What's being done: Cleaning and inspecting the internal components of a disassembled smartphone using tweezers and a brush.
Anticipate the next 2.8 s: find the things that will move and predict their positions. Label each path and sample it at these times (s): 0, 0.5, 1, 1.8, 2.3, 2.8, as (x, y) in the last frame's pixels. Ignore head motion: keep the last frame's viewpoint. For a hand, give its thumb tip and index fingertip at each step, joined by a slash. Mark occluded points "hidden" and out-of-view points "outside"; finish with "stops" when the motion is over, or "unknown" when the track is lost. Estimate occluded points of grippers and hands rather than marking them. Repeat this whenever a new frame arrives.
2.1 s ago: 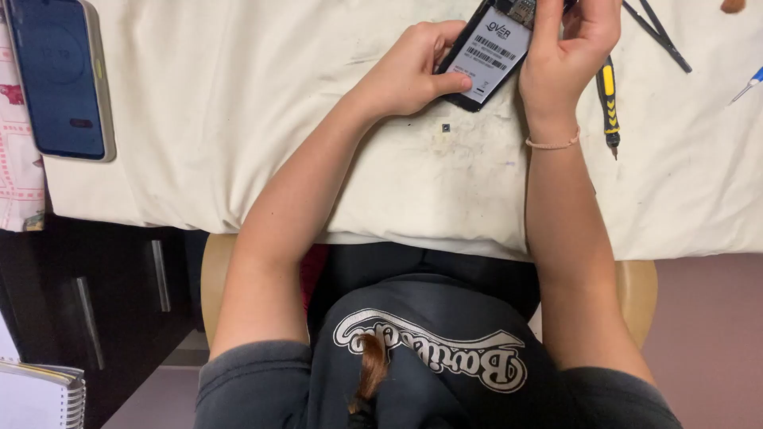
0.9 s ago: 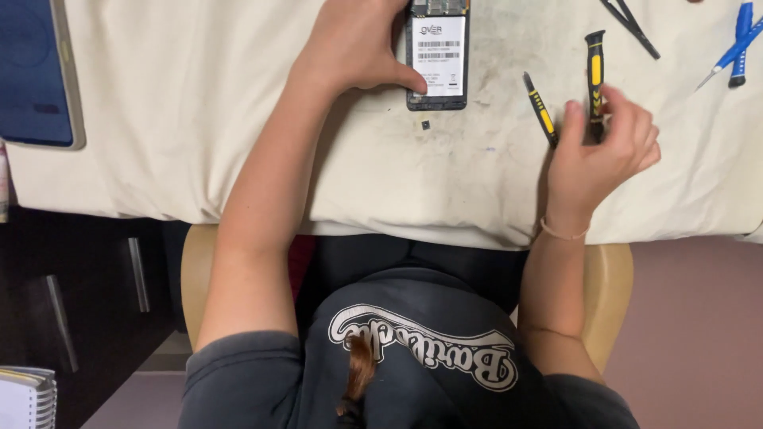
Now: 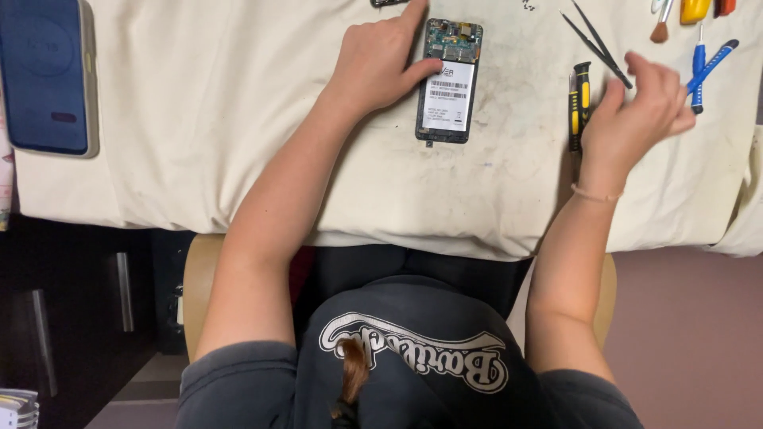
black tweezers: (600, 48) hidden hidden (689, 83) (570, 43) (543, 54)
left hand: (440, 63)/(426, 9) (429, 44)/(429, 21) (431, 45)/(431, 30) (452, 87)/(450, 71) (481, 82)/(479, 11) (381, 17)/(382, 52)
right hand: (610, 87)/(620, 59) (755, 43)/outside (706, 65)/(729, 67) (667, 83)/(677, 91) (592, 37)/(588, 39) (540, 41)/(562, 8)

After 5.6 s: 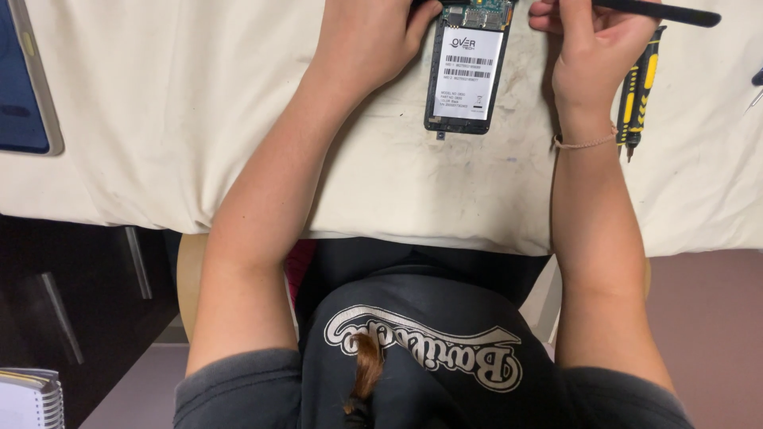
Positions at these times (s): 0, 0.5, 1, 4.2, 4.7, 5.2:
black tweezers: (632, 6) (637, 7) (633, 9) (597, 17) (591, 18) (589, 20)
right hand: outside/(564, 8) outside/(567, 20) outside/(569, 12) outside/(550, 2) outside/(536, 5) outside/(547, 6)

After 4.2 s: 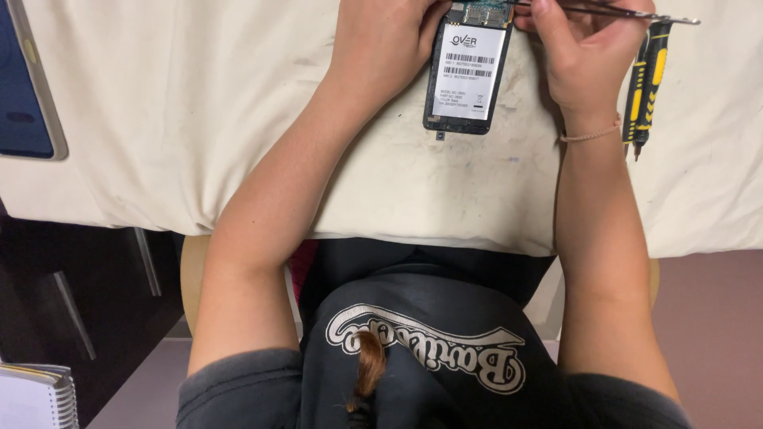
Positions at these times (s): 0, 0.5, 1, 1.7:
black tweezers: (602, 10) (595, 11) (593, 13) (582, 21)
right hand: outside outside outside outside/(544, 2)

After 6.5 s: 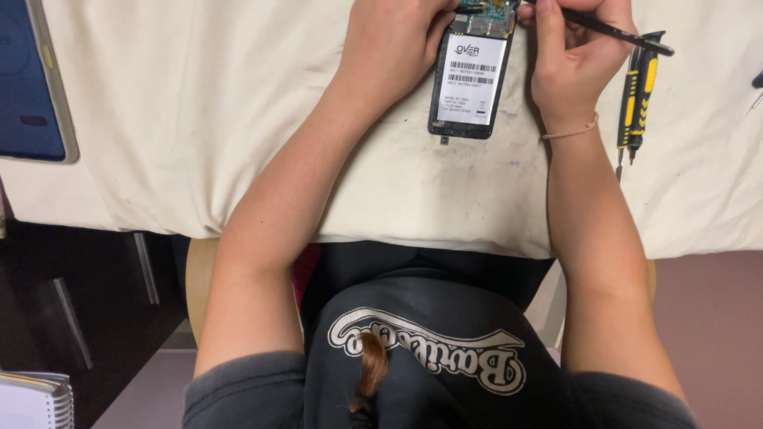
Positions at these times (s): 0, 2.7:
black tweezers: (591, 23) (595, 38)

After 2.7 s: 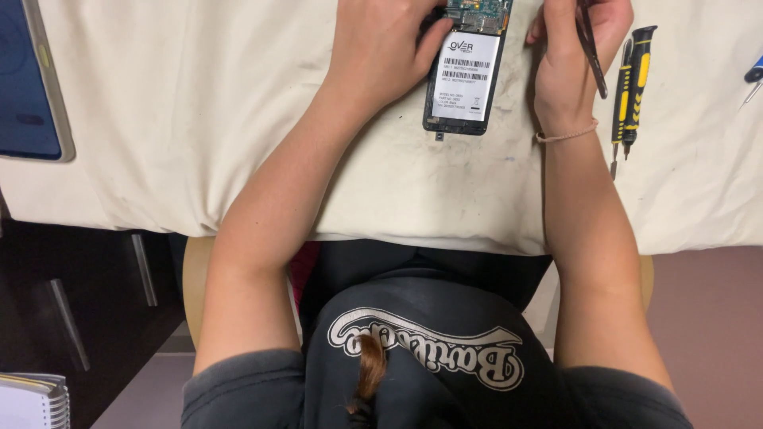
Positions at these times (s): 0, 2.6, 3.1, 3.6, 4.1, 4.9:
opened smartphone with white label: (467, 63) (479, 63) (482, 66) stops
black tweezers: (587, 33) (378, 43) stops
brush with dark red handle: hidden hidden (732, 33) (664, 27) (642, 16) (647, 37)
left hand: (445, 19)/(435, 12) (526, 110)/outside (528, 118)/(512, 7) (529, 106)/(516, 10) (530, 108)/(510, 18) (529, 105)/(508, 18)
right hand: outside/(553, 10) outside (649, 4)/outside outside/(542, 11) (546, 1)/(531, 20) (545, 2)/(528, 13)

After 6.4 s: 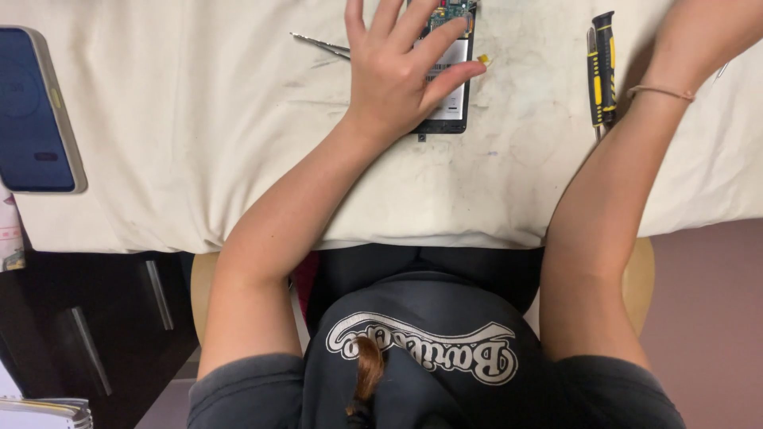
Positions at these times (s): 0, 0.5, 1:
small piece of yellow tape: (484, 60) (448, 83) (451, 71)
left hand: (485, 67)/(459, 24) (439, 91)/(400, 50) (442, 77)/(401, 47)

